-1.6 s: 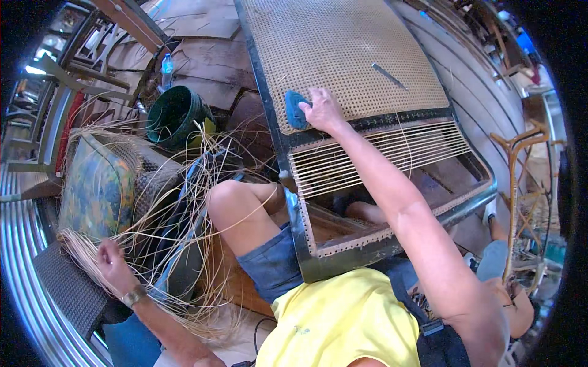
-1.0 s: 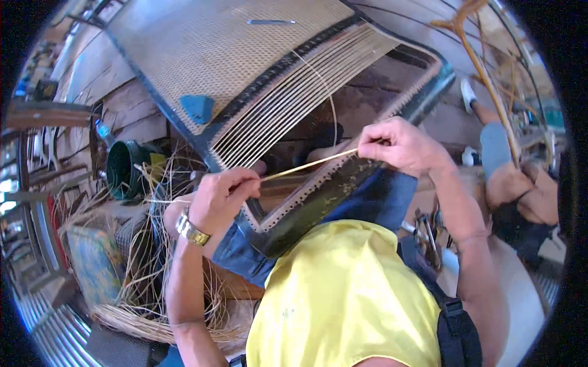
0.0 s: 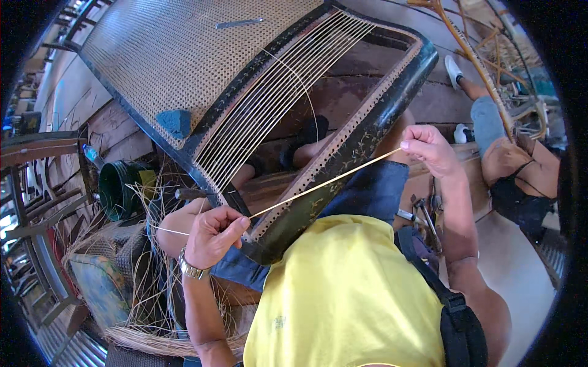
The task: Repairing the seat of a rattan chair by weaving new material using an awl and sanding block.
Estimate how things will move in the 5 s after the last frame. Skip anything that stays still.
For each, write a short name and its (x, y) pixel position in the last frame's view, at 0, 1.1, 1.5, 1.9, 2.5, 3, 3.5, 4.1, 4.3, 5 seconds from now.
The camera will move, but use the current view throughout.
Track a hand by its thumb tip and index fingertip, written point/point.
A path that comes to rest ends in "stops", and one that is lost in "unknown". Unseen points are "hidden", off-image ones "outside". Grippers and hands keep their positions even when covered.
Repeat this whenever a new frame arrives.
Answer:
long thin rattan strand: (323, 184) (290, 194) (303, 64) (324, 202) (171, 209) (160, 193) (289, 243) (213, 129) (247, 132) (262, 216)
short curved rattan offcut: (301, 84) (301, 84) (301, 84) (301, 84) (343, 102) (431, 176) hidden hidden hidden hidden
left hand: (246, 219)/(244, 225) (64, 266)/(61, 265) (93, 191)/(71, 172) (285, 223)/(283, 217) (173, 248)/(175, 244) (159, 233)/(157, 224) (272, 250)/(270, 245) (99, 201)/(100, 190) (254, 218)/(256, 205) (200, 219)/(206, 214)
right hand: (403, 145)/(409, 151) (466, 143)/(467, 149) (395, 137)/(394, 141) (374, 151)/(369, 150) (365, 57)/(353, 62) (428, 146)/(428, 146) (316, 240)/(313, 229) (334, 174)/(333, 177) (270, 175)/(272, 178) (323, 215)/(317, 215)

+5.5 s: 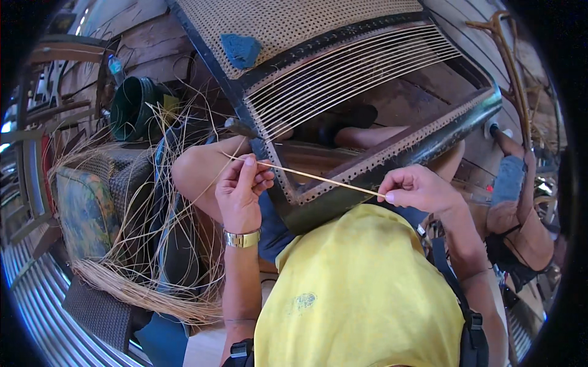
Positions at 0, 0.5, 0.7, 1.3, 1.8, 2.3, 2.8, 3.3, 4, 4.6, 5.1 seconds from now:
long thin rattan strand: (317, 178) (319, 179) (316, 178) (322, 183) (324, 184) (321, 184) (322, 185) (341, 176) (303, 108) (268, 88) (297, 141)
left hand: (247, 160)/(253, 157) (243, 159)/(248, 155) (238, 161)/(245, 156) (198, 162)/(202, 159) unknown
right hand: (388, 199)/(380, 198) (386, 200)/(379, 200) (383, 197)/(377, 197) (443, 211)/(440, 210) (441, 209)/(439, 208) (439, 210)/(437, 209) (438, 210)/(437, 210) (504, 222)/(503, 225) (375, 174)/(377, 171) (277, 170)/(276, 165) (378, 134)/(383, 128)

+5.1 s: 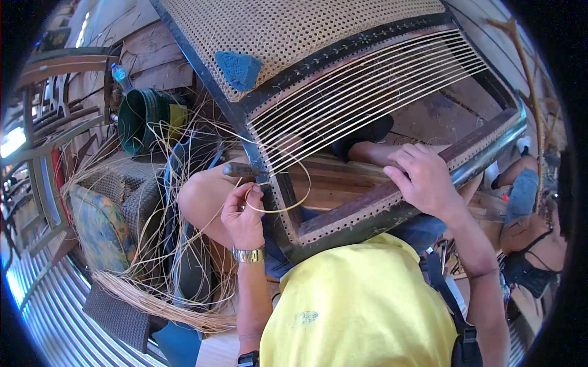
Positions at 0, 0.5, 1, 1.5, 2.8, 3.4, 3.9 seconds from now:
long thin rattan strand: (303, 170) (313, 168) (318, 167) (323, 169) (294, 155) (222, 144) (283, 136)
left hand: (256, 189)/(253, 186) (258, 186)/(252, 184) (262, 187)/(257, 185) (266, 187)/(260, 185) (266, 181)/(260, 183) (260, 181)/(258, 185) (266, 180)/(262, 180)
right hand: (388, 171)/(394, 163) (387, 169)/(392, 163) (304, 178)/(306, 173) (287, 181)/(286, 177) (287, 183)/(291, 185) (291, 184)/(281, 188) (287, 181)/(283, 185)

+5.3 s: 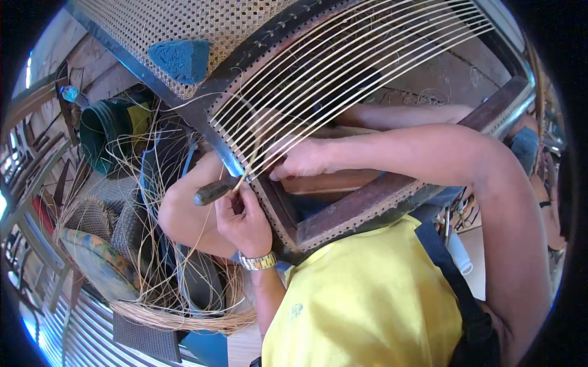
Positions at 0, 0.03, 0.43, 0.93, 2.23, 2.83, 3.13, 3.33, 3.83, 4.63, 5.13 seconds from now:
long thin rattan strand: (256, 124) (257, 123) (176, 149) (219, 131) hidden hidden hidden hidden hidden (183, 134) (183, 134)
dark wooden chair frame with cane weave: (294, 39) (294, 39) (294, 39) (294, 39) outside outside outside outside outside (268, 31) (268, 31)
left hand: (243, 185)/(243, 190) (242, 185)/(242, 190) (242, 187)/(240, 187) (249, 184)/(243, 184) (251, 217)/(262, 199) (252, 240)/(263, 205) (254, 224)/(270, 198) (250, 221)/(263, 195) (245, 231)/(256, 202) (261, 254)/(257, 238) (294, 246)/(286, 237)
right hand: (273, 181)/(271, 176) (272, 180)/(268, 175) (271, 184)/(270, 186) (266, 177)/(272, 178) (486, 125)/(483, 126) (485, 123)/(483, 123) (491, 120)/(492, 121) (492, 120)/(491, 121) (492, 111)/(487, 114) (432, 107)/(434, 101) (378, 247)/(369, 243)

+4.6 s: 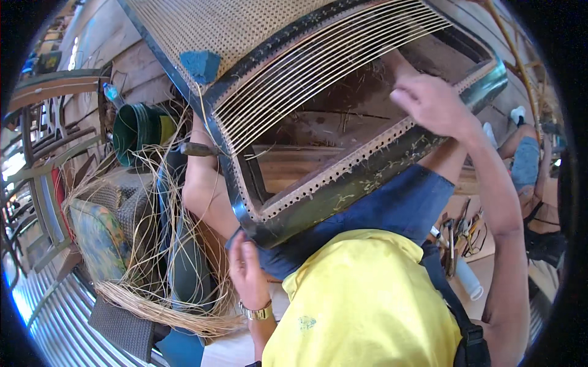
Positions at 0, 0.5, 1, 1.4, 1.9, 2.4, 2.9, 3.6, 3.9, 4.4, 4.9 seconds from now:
left hand: (248, 241)/(249, 230) (275, 219)/(269, 208) (253, 174)/(244, 167) (280, 220)/(270, 210) (310, 205)/(317, 199) (260, 163)/(268, 156) (251, 167)/(254, 154) (257, 164)/(259, 151) (258, 161)/(260, 149) (255, 164)/(258, 151) (252, 165)/(256, 156)
right hand: (398, 98)/(403, 97) (365, 241)/(358, 241) (262, 156)/(264, 162) (258, 144)/(257, 155) (266, 133)/(262, 139) (269, 142)/(264, 145) (252, 162)/(250, 161) (252, 156)/(253, 154) (255, 153)/(254, 149) (252, 149)/(251, 151) (254, 148)/(251, 151)

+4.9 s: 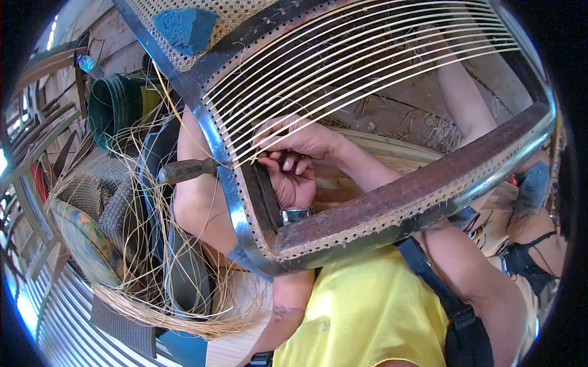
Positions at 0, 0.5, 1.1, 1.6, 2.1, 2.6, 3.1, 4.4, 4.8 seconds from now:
long thin rattan strand: (175, 110) (176, 112) (176, 116) (177, 113) (179, 113) (185, 117) (185, 118) (179, 121) (170, 123)
left hand: (257, 163)/(263, 152) (259, 160)/(263, 151) (255, 163)/(260, 155) (259, 163)/(268, 147) (268, 157)/(272, 139) (266, 157)/(270, 137) (270, 165)/(269, 140) (321, 183)/(319, 163) (346, 277)/(346, 259)
right hand: (262, 147)/(256, 146) (267, 150)/(261, 154) (259, 137)/(258, 139) (264, 153)/(262, 149) (260, 162)/(265, 154) (265, 167)/(260, 148) (260, 166)/(255, 148) (254, 160)/(248, 137) (259, 167)/(256, 158)

